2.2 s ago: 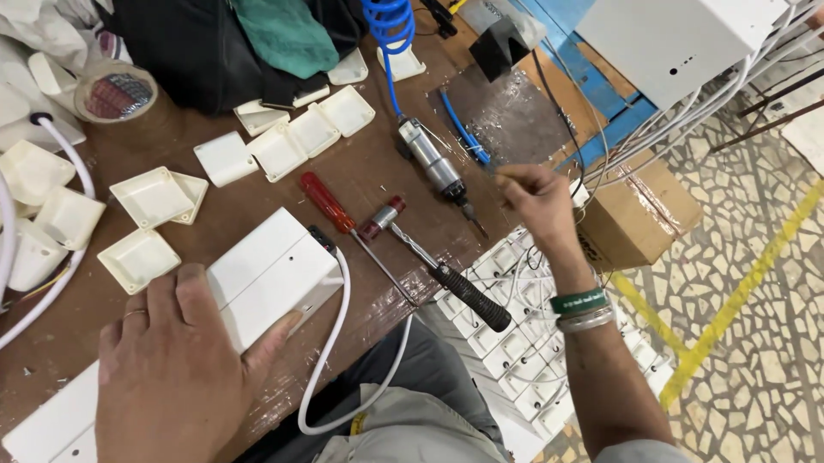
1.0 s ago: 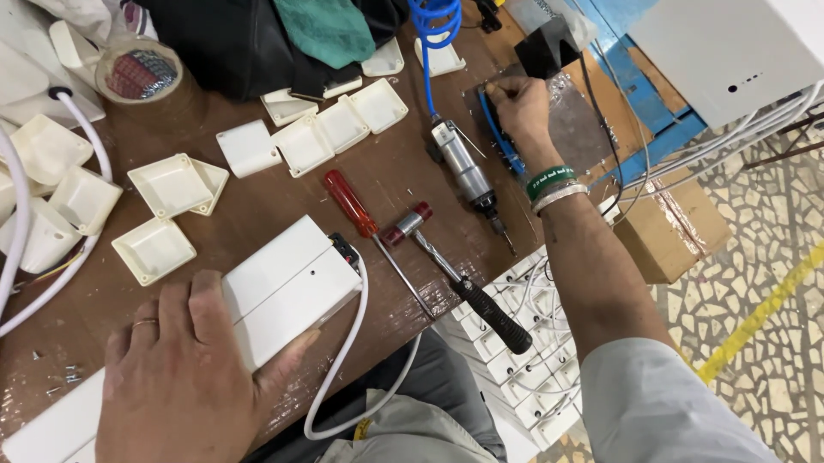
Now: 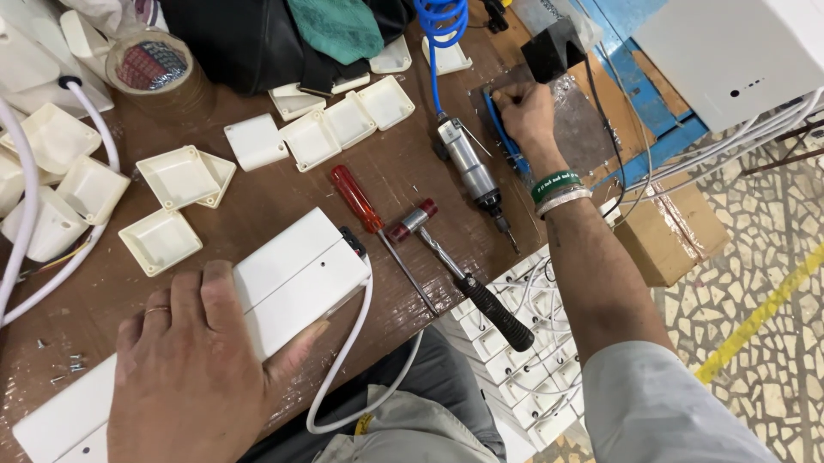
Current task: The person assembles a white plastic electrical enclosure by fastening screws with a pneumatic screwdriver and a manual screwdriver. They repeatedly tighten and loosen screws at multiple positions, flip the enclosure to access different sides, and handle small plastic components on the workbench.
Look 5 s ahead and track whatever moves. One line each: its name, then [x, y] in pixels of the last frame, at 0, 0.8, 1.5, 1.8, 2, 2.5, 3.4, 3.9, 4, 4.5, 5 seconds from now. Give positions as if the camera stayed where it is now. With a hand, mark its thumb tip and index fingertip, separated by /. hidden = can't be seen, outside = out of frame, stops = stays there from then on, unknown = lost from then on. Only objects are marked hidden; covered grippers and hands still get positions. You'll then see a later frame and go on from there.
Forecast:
white rectangular enclosure with cable: [203, 345] [213, 335] [229, 324] [233, 323] [235, 323] [239, 321] [250, 300] [246, 310] [243, 311] stops
left hand: [319, 323]/[213, 270] [321, 299]/[222, 265] [323, 293]/[231, 261] [325, 292]/[229, 256] [327, 291]/[229, 252] [332, 290]/[236, 249] [335, 283]/[254, 249] [346, 277]/[253, 230] stops
right hand: [499, 98]/[499, 99] [425, 122]/[419, 125] [331, 248]/[326, 237] [326, 244]/[318, 238] [344, 246]/[314, 245] [334, 250]/[314, 241] [331, 246]/[316, 240] [324, 246]/[313, 239] [323, 246]/[315, 238] [327, 257]/[310, 241] [326, 244]/[322, 237]

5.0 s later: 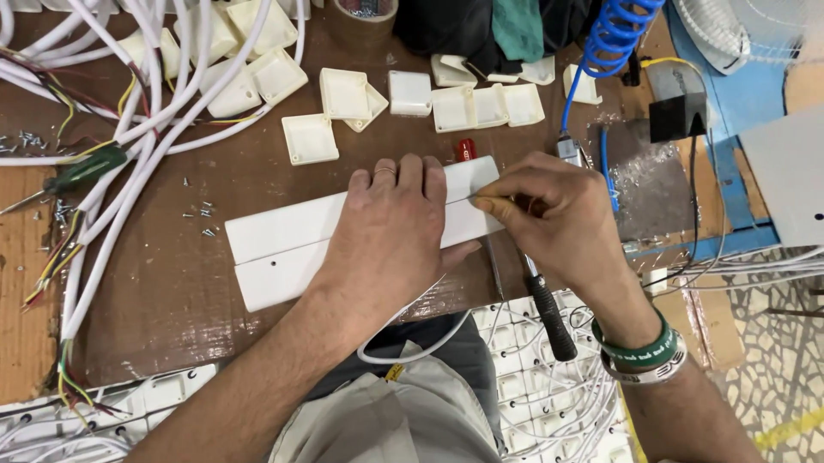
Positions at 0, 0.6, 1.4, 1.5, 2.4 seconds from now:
red-handled screwdriver: [482, 216] [482, 216] [482, 216] [482, 216] [730, 122]
silver pneumatic screwdriver: [575, 177] [575, 177] [571, 181] [572, 180] [567, 205]
right hand: [483, 206]/[485, 198] [523, 236]/[534, 197] [559, 200]/[586, 187] [561, 200]/[587, 189] outside/[796, 22]

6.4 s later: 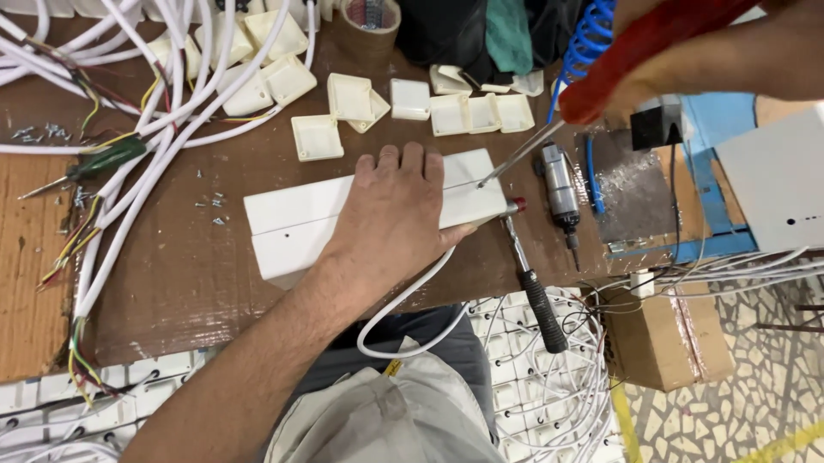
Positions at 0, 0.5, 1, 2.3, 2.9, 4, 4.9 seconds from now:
red-handled screwdriver: hidden [556, 122] [628, 14] [512, 171] stops
silver pneumatic screwdriver: [560, 190] [560, 190] [560, 190] [723, 100] [624, 79] [579, 81] [562, 200]
small metal screw: hidden [482, 184] [472, 188] [472, 188] [471, 184] [470, 187] [465, 197]
left hand: [477, 219]/[420, 163] [474, 218]/[420, 162] [479, 220]/[419, 162] [470, 221]/[412, 162] [466, 222]/[410, 160] [469, 221]/[410, 166] [459, 226]/[409, 174]

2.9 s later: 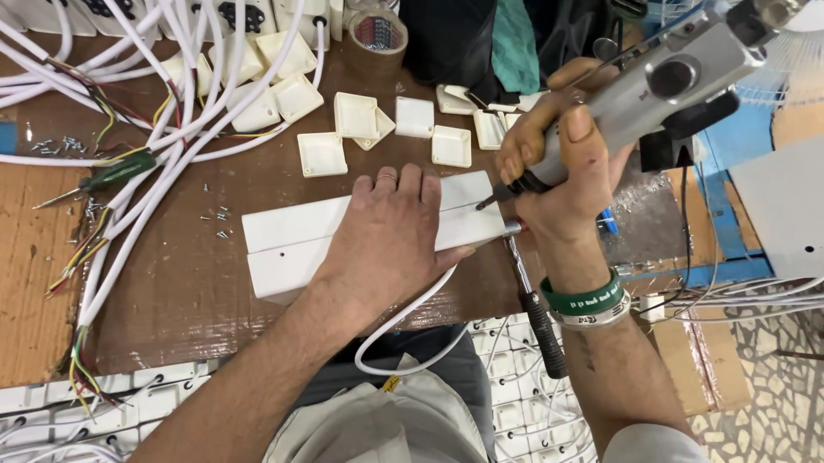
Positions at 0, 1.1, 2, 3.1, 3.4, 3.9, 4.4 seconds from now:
red-handled screwdriver: [502, 152] [502, 152] [502, 152] [502, 152] [502, 152] [537, 187] [521, 194]
silver pneumatic screwdriver: [624, 113] [580, 113] [572, 220] [569, 230] [578, 238] stops
left hand: [473, 244]/[418, 182] [475, 243]/[417, 189] [464, 250]/[416, 198] [271, 242]/[246, 213] [206, 270]/[245, 213] [291, 248]/[225, 263] [299, 252]/[242, 218]
right hand: [576, 117]/[561, 79] [502, 159]/[503, 106] [559, 236]/[589, 224] [588, 237]/[599, 236] [571, 232]/[571, 216] [520, 207]/[521, 213] [589, 183]/[583, 174]

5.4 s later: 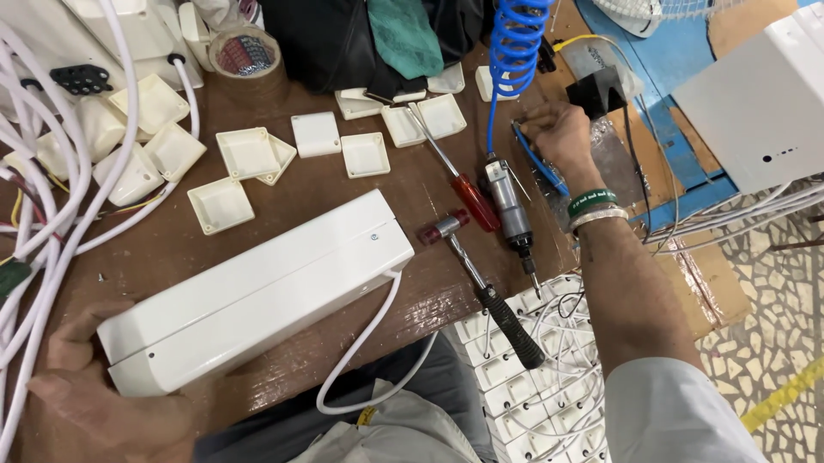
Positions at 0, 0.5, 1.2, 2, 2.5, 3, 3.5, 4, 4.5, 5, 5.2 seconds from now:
white rectangular enclosure with cable: [260, 293] [262, 293] [262, 297] [264, 293] [213, 321] [182, 328] [176, 329] [185, 330] [213, 320] [220, 320] [204, 324]
small metal screw: hidden hidden hidden [520, 118] [396, 193] [166, 332] [172, 324] [161, 336] [158, 341] [155, 346] [154, 348]
left hand: [197, 320]/[53, 349] [200, 316]/[50, 374] [50, 395]/[130, 313] [60, 388]/[139, 305] [53, 374]/[123, 306] [53, 364]/[97, 313] [43, 364]/[105, 308] [31, 373]/[107, 309] [39, 376]/[98, 319] [43, 379]/[119, 313] [44, 375]/[114, 316]
right hand: [528, 131]/[528, 121] [533, 132]/[533, 122] [535, 133]/[532, 119] [528, 122]/[534, 107] [281, 253]/[266, 243] [166, 342]/[154, 334] [170, 332]/[172, 320] [166, 343]/[148, 339] [235, 341]/[216, 311] [159, 367]/[138, 354] [157, 360]/[134, 354]

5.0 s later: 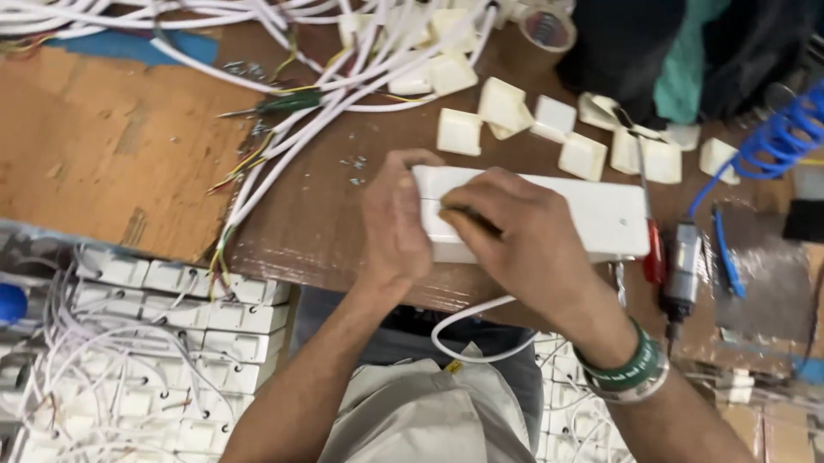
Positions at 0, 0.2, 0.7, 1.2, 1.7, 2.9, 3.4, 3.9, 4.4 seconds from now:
white rectangular enclosure with cable: [530, 216] [522, 212] [513, 201] [524, 214] [529, 226] [516, 223] [516, 222] [518, 215] [522, 218]
red-handled screwdriver: [649, 219] [649, 219] [649, 219] [649, 219] [664, 216] [660, 153] [679, 139] [695, 104] [673, 135]
small metal screw: [437, 207] [437, 208] [435, 208] [434, 209] [434, 209] [450, 198] [466, 188] [467, 148] [460, 167]
left hand: [406, 181]/[438, 167] [406, 178]/[435, 167] [407, 173]/[434, 160] [396, 180]/[434, 164] [403, 195]/[430, 172] [405, 176]/[433, 171] [408, 174]/[436, 170] [440, 181]/[436, 159] [439, 187]/[438, 169]
right hand: [449, 223]/[448, 204] [449, 217]/[444, 203] [449, 208]/[441, 196] [654, 241]/[665, 228] [659, 237]/[669, 233] [720, 172]/[691, 137] [745, 124]/[710, 120] [753, 128]/[730, 90] [729, 168]/[721, 118]

